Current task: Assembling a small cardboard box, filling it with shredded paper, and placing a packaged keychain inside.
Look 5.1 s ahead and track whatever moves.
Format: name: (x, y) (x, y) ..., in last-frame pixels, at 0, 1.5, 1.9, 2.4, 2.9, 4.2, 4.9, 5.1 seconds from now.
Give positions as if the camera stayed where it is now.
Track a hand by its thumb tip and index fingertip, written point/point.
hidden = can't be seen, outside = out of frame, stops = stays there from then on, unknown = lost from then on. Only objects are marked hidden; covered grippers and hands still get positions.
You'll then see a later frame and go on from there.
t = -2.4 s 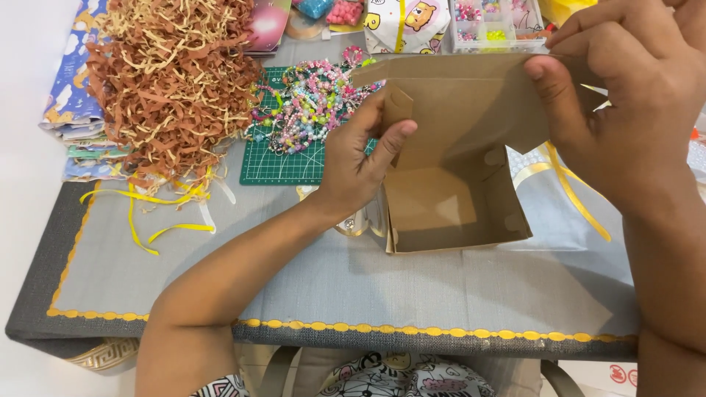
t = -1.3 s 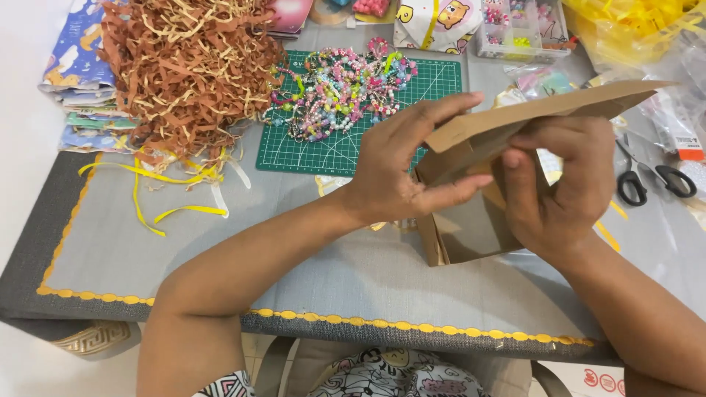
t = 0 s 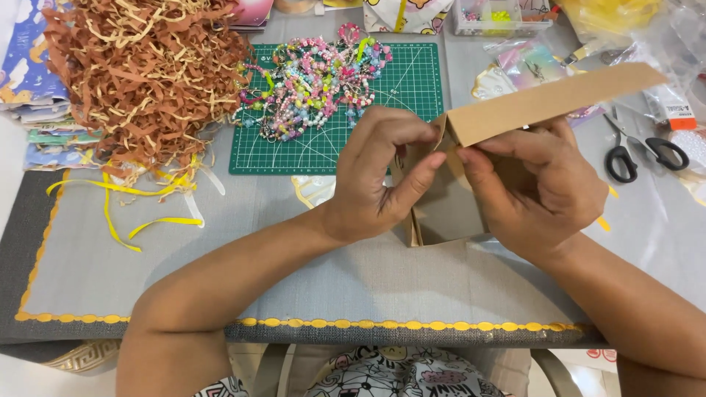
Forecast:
small brown cardboard box: (474, 160) (482, 157) (482, 157) (484, 158) (487, 155) stops
left hand: (437, 157)/(430, 136) (444, 161)/(423, 172) (442, 165)/(422, 174) (442, 168)/(424, 171) (459, 163)/(437, 154) (436, 155)/(427, 165) (443, 156)/(433, 161) (452, 158)/(445, 159)
right hand: (471, 145)/(493, 143) (459, 165)/(461, 158) (457, 172)/(457, 145) (455, 169)/(458, 145) (477, 150)/(482, 123) (512, 136)/(553, 155) (471, 153)/(471, 149) (462, 165)/(467, 149)

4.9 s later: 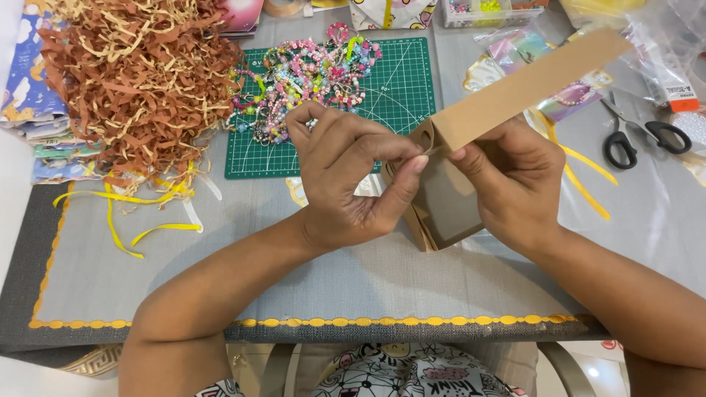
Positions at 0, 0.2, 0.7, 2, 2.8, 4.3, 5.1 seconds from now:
small brown cardboard box: (469, 152) (471, 150) (470, 154) (435, 136) (405, 172) (361, 150) (360, 147)
left hand: (420, 152)/(412, 158) (430, 154)/(424, 155) (434, 160)/(424, 124) (362, 87)/(359, 26) (434, 179)/(430, 168) (419, 172)/(418, 170) (415, 167)/(419, 161)
right hand: (455, 148)/(456, 143) (445, 160)/(449, 143) (440, 166)/(442, 148) (533, 79)/(545, 70) (477, 172)/(479, 152) (455, 153)/(471, 157) (446, 158)/(467, 166)

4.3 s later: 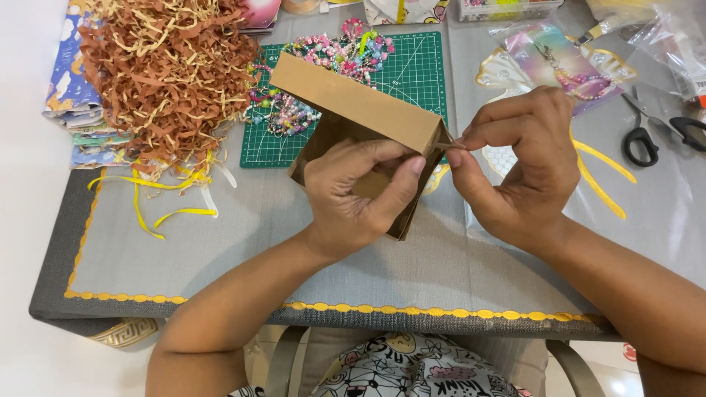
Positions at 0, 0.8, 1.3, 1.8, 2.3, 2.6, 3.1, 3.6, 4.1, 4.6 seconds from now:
small brown cardboard box: (362, 138) (362, 136) (363, 136) (363, 136) (358, 132) (357, 134) (359, 128) (384, 127) (441, 118) (435, 119)
left hand: (417, 160)/(416, 158) (415, 156)/(419, 150) (422, 160)/(425, 154) (420, 161)/(421, 147) (406, 147)/(413, 133) (413, 154)/(425, 151) (425, 160)/(401, 183) (415, 161)/(415, 155) (401, 117)/(366, 57) (389, 123)/(398, 108)
right hand: (454, 142)/(470, 146) (446, 147)/(466, 156) (443, 145)/(466, 153) (438, 157)/(459, 163) (433, 156)/(467, 109) (429, 153)/(442, 114) (419, 163)/(431, 131) (445, 128)/(464, 106) (493, 66)/(520, 42) (490, 120)/(505, 136)

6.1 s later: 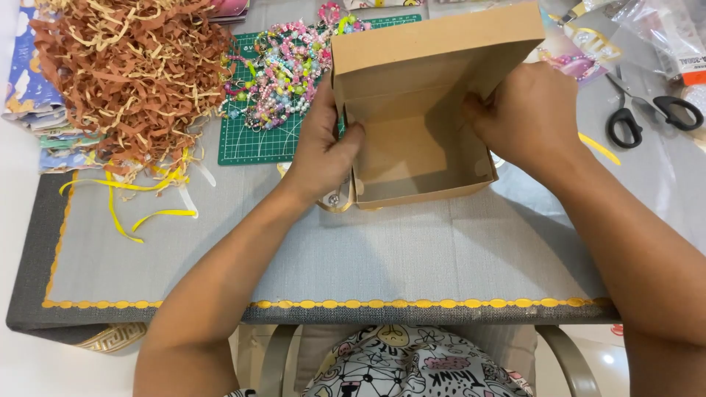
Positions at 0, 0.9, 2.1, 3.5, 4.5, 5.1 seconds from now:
small brown cardboard box: (421, 116) (462, 87) (447, 91) (418, 102) stops
handful of brown shredded paper: hidden hidden hidden outside outside (433, 103)
left hand: (356, 125)/(358, 63) (332, 89)/(316, 47) (95, 86)/(43, 61) (162, 46)/(84, 3) (150, 33)/outside (393, 111)/(407, 73)
right hand: (482, 101)/(514, 110) (523, 84)/(508, 90) (513, 37)/(504, 68) outside outside (439, 107)/(439, 71)

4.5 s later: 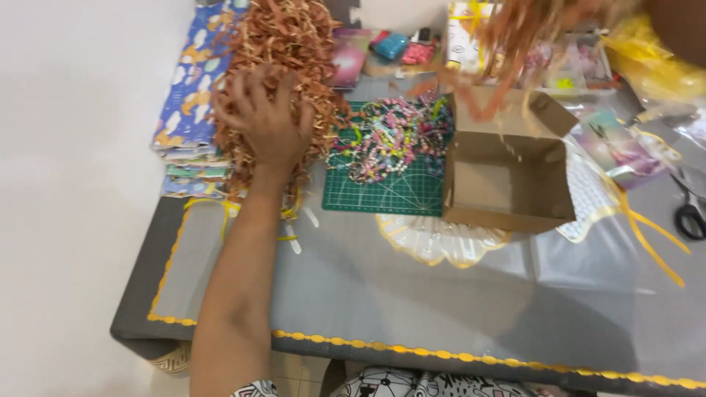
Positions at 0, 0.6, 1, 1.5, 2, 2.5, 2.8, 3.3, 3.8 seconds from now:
handful of brown shredded paper: (535, 39) (537, 185) (549, 160) (561, 154) (558, 182) (548, 175) (579, 149) (543, 184) (548, 176)
left hand: (299, 99)/(289, 72) (501, 187)/(521, 160) (478, 163)/(490, 148) (482, 128)/(494, 116) (500, 204)/(523, 174) (557, 201)/(552, 146) (464, 140)/(482, 119) (523, 202)/(553, 140) (559, 230)/(570, 125)
right hand: (558, 63)/(556, 18) (538, 188)/(544, 160) (595, 157)/(597, 129) (607, 152)/(599, 139) (584, 179)/(587, 169) (540, 212)/(552, 170) (623, 162)/(627, 149) (548, 205)/(550, 176) (550, 216)/(550, 186)

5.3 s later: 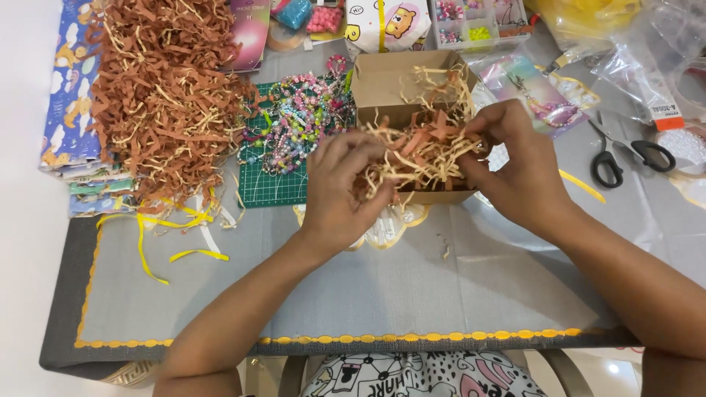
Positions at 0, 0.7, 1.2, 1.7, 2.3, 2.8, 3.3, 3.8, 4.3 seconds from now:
handful of brown shredded paper: (425, 149) (429, 168) (429, 169) (422, 164) (419, 162) (425, 147) (414, 164) (427, 181) (407, 176)
left hand: (389, 180)/(387, 155) (409, 225)/(423, 200) (402, 186)/(397, 186) (388, 194)/(403, 175) (382, 162)/(383, 141) (418, 189)/(419, 135) (372, 225)/(372, 156) (408, 171)/(419, 133) (360, 156)/(382, 119)
right hand: (466, 154)/(479, 127) (468, 181)/(446, 170) (451, 258)/(452, 260) (460, 190)/(454, 187) (459, 154)/(462, 146) (454, 184)/(446, 191) (432, 131)/(445, 102) (434, 152)/(428, 132) (436, 174)/(453, 170)

